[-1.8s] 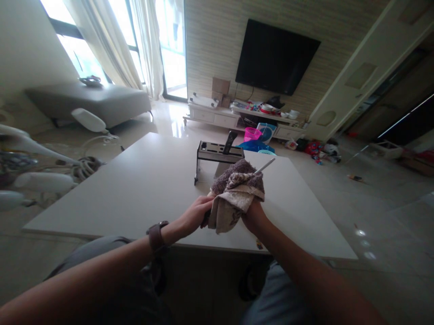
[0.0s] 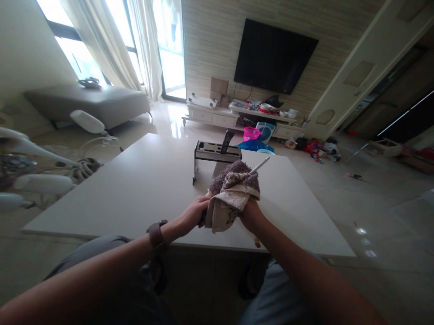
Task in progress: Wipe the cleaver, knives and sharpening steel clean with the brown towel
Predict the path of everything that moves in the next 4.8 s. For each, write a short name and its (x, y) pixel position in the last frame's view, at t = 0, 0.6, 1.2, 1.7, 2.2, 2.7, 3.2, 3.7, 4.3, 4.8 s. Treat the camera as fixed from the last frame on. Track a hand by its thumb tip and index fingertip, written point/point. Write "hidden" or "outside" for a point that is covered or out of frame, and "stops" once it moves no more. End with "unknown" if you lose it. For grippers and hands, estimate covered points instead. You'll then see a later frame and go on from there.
brown patterned towel: (233, 193) (268, 171) (257, 177) (232, 192) (249, 179) (268, 173) (265, 174) (232, 194) (231, 195) (243, 184)
black-handled sharpening steel: (233, 188) (233, 194) (228, 192) (232, 189) (220, 197) (231, 195) (230, 195) (232, 189) (231, 191) (217, 199)
left hand: (218, 203)/(216, 211) (225, 209)/(221, 209) (219, 199)/(219, 209) (218, 204)/(216, 212) (222, 197)/(218, 211) (223, 207)/(220, 210) (220, 200)/(220, 212) (218, 212)/(220, 211) (218, 212)/(226, 206) (221, 208)/(225, 205)
right hand: (233, 185)/(232, 181) (272, 163)/(268, 161) (258, 173)/(256, 170) (231, 187)/(232, 179) (251, 173)/(251, 169) (272, 165)/(268, 163) (268, 167)/(266, 165) (231, 188)/(232, 179) (227, 192)/(230, 184) (243, 178)/(246, 173)

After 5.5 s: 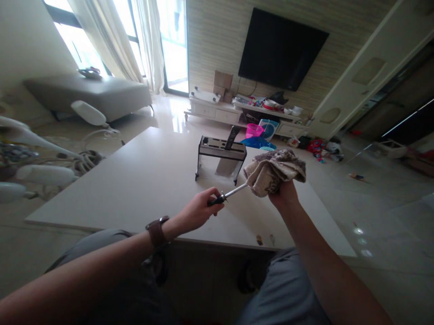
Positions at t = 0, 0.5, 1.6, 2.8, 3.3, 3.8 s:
brown patterned towel: (274, 172) (237, 191) hidden (239, 187) (276, 171) hidden
left hand: (225, 205)/(221, 204) (229, 208)/(229, 199) (231, 207)/(225, 205) (222, 206)/(225, 207) (226, 202)/(222, 208) (220, 194)/(220, 207)
right hand: (276, 163)/(273, 160) (233, 189)/(235, 182) unknown

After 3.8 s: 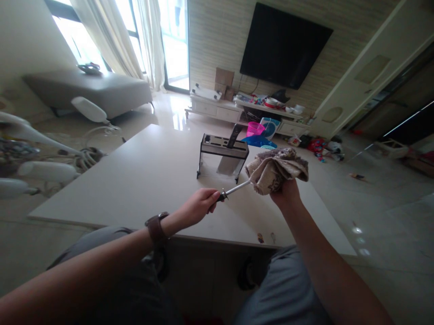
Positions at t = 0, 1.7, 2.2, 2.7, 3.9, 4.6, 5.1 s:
brown patterned towel: hidden hidden (279, 169) (244, 186) (282, 168) (266, 173) (237, 190)
black-handled sharpening steel: (237, 188) (241, 188) (237, 188) (244, 180) (243, 190) (235, 191) (239, 186)
left hand: (222, 192)/(222, 205) (233, 201)/(229, 207) (226, 198)/(222, 205) (231, 197)/(231, 203) (233, 200)/(230, 209) (229, 196)/(225, 205) (231, 201)/(233, 200)

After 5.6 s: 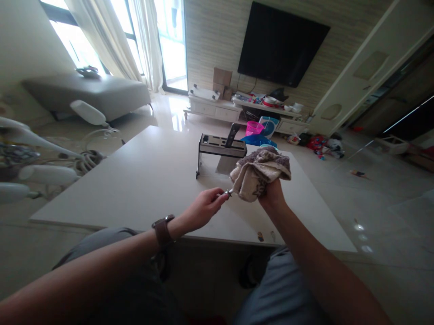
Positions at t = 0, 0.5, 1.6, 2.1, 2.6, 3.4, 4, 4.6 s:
brown patterned towel: (257, 178) (276, 168) (237, 187) (276, 167) (239, 184) (289, 167) (265, 180) (254, 189)
black-handled sharpening steel: (230, 192) (233, 190) (237, 181) (231, 190) (232, 189) (173, 164) (178, 186) (189, 178)
left hand: (229, 195)/(225, 204) (228, 203)/(223, 211) (228, 203)/(228, 208) (229, 204)/(223, 209) (227, 202)/(217, 213) (175, 178)/(169, 189) (180, 195)/(174, 203) (191, 190)/(188, 188)

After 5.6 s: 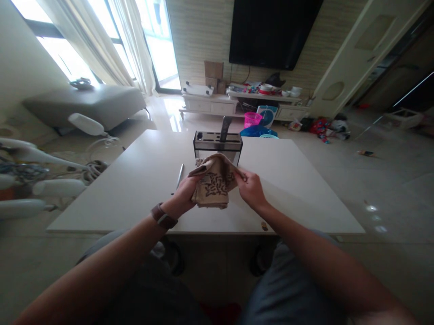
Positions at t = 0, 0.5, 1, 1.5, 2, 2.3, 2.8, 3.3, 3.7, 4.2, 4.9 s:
brown patterned towel: (215, 181) (217, 182) (216, 180) (227, 183) (219, 187) (221, 185) (217, 189) (218, 198) (221, 198) (225, 193) (221, 182)
left hand: (209, 172)/(209, 169) (213, 172)/(217, 173) (205, 168)/(217, 169) (204, 167)/(205, 165) (203, 169)/(205, 164) (203, 168)/(209, 162) (215, 182)/(212, 176) (216, 178)/(220, 180) (218, 183)/(223, 183) (214, 182)/(220, 178) (204, 174)/(213, 173)
right hand: (233, 171)/(230, 179) (216, 188)/(216, 191) (206, 209)/(206, 191) (237, 171)/(233, 168) (237, 175)/(230, 172) (235, 176)/(245, 158) (230, 182)/(237, 163) (231, 191)/(231, 190) (234, 186)/(238, 183) (238, 172)/(244, 162) (235, 183)/(232, 174)

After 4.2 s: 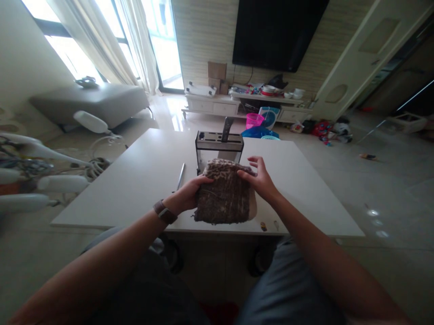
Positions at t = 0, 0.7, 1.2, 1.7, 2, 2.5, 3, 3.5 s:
brown patterned towel: (225, 192) (222, 182) (232, 178) (253, 175) (263, 180) (259, 189) stops
black-handled cleaver: (225, 142) (225, 142) (225, 142) (225, 142) (225, 142) (225, 142) (217, 142) (215, 134)
left hand: (215, 182)/(221, 178) (206, 173)/(214, 172) (208, 183)/(209, 167) (210, 180)/(208, 178) (209, 180)/(207, 180) (212, 182)/(211, 180) (209, 188)/(209, 185) (200, 189)/(202, 187)
right hand: (238, 172)/(245, 163) (235, 183)/(232, 175) (243, 187)/(238, 172) (263, 179)/(261, 170) (276, 183)/(276, 177) (255, 153)/(262, 148) (221, 130)/(224, 122) (228, 115)/(222, 108)

